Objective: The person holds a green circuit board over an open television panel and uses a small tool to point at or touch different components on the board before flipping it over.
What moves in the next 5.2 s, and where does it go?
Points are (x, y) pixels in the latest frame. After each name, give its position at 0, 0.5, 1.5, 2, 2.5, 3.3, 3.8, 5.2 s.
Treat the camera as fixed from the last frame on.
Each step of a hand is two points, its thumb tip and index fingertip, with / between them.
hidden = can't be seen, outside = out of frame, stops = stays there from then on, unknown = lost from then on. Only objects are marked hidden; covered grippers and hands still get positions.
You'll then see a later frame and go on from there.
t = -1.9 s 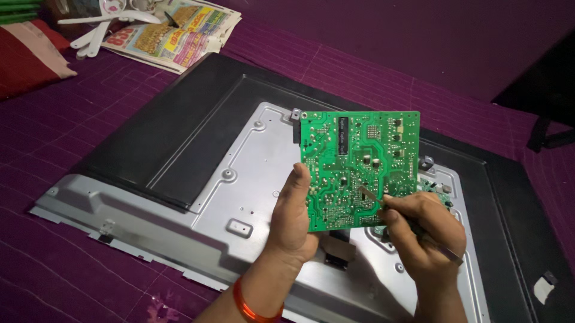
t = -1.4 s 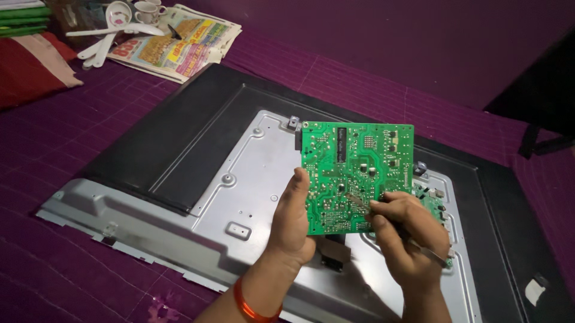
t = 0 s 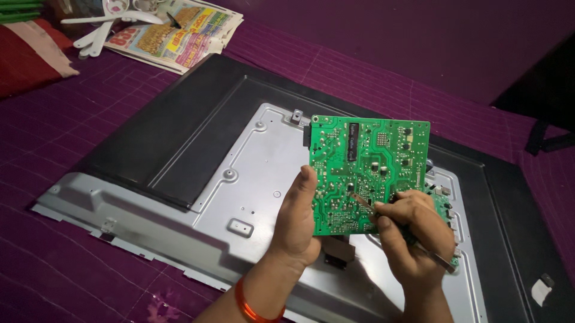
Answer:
green circuit board: (369, 176) (362, 175) (363, 179) (365, 178) (369, 187) (370, 190) (372, 194) (364, 187)
thin metal pry tool: (403, 231) (453, 213) (395, 221) (396, 223) (396, 223) (397, 228) (392, 232) (405, 230)
left hand: (303, 169)/(329, 163) (298, 164)/(330, 157) (300, 166)/(331, 162) (303, 164)/(333, 160) (334, 185)/(342, 174) (333, 184)/(344, 176) (325, 178)/(344, 178) (306, 174)/(333, 170)
right hand: (382, 217)/(381, 211) (454, 204)/(436, 198) (376, 215)/(374, 204) (378, 216)/(375, 207) (379, 214)/(378, 205) (376, 216)/(375, 207) (374, 221)/(373, 215) (384, 224)/(384, 212)

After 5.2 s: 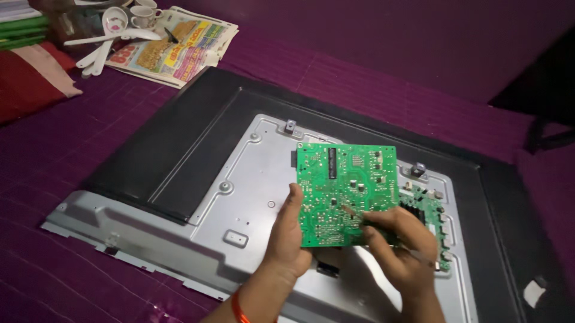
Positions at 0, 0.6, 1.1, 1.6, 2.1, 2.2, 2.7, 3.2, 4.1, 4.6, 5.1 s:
green circuit board: (349, 195) (353, 189) (353, 182) (358, 182) (355, 181) (354, 181) (350, 183) stops
thin metal pry tool: (389, 235) (392, 231) (385, 237) (385, 241) (388, 246) (382, 246) (371, 244) (370, 241) (380, 249) (364, 244) (363, 241)
left hand: (291, 185)/(319, 179) (313, 173)/(329, 173) (298, 174)/(325, 169) (299, 177)/(325, 170) (294, 176)/(322, 169) (294, 176)/(322, 168) (292, 176)/(320, 169) (290, 175)/(318, 168) (288, 173)/(316, 166) (289, 173)/(318, 167) (300, 173)/(317, 168)
right hand: (369, 230)/(368, 218) (376, 222)/(374, 206) (366, 229)/(364, 218) (364, 230)/(362, 221) (369, 235)/(365, 227) (360, 235)/(359, 228) (353, 233)/(351, 227) (349, 230)/(351, 222) (361, 229)/(360, 225) (343, 232)/(346, 227) (342, 232)/(344, 227)

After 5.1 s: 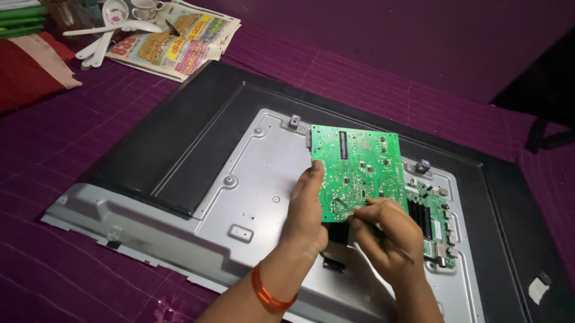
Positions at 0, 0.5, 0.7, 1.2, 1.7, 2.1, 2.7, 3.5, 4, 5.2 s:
thin metal pry tool: (376, 231) (384, 234) (384, 234) (390, 236) (384, 237) (379, 236) (384, 235) (381, 235) (379, 236) (376, 245)
right hand: (355, 222)/(357, 217) (364, 221)/(366, 218) (363, 222)/(365, 216) (367, 222)/(368, 218) (364, 225)/(364, 221) (360, 226)/(361, 220) (364, 219)/(366, 214) (361, 220)/(362, 217) (358, 222)/(358, 217) (356, 227)/(355, 224)

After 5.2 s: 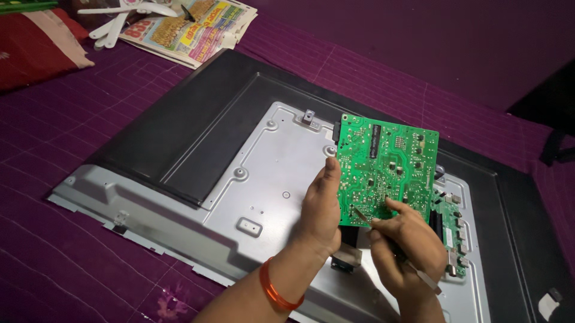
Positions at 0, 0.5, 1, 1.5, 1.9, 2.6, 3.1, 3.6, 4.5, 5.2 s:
thin metal pry tool: (397, 250) (414, 251) (407, 250) (401, 249) (402, 250) (404, 251) (407, 249) (403, 248) stops
left hand: (327, 160)/(354, 155) (327, 161)/(346, 158) stops
right hand: (377, 230)/(376, 226) (394, 229)/(390, 226) (383, 229)/(383, 227) (379, 230)/(378, 229) (379, 228)/(379, 228) (382, 231)/(379, 229) (384, 230)/(382, 226) (379, 230)/(378, 225) (379, 229)/(377, 225) (379, 226)/(379, 221)

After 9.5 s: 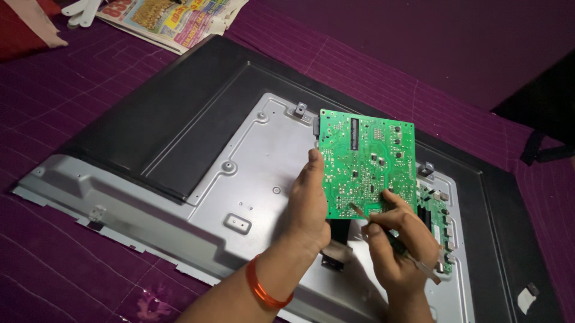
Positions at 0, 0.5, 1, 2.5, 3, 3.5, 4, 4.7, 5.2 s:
thin metal pry tool: (395, 242) (391, 243) (401, 240) (382, 241) (395, 233) (400, 235) (392, 244) (397, 240) (397, 240)
right hand: (376, 222)/(371, 218) (371, 224)/(368, 220) (383, 218)/(379, 214) (362, 225)/(364, 219) (377, 214)/(380, 206) (382, 215)/(384, 209) (368, 226)/(370, 223) (377, 221)/(377, 217) (378, 222)/(377, 218)

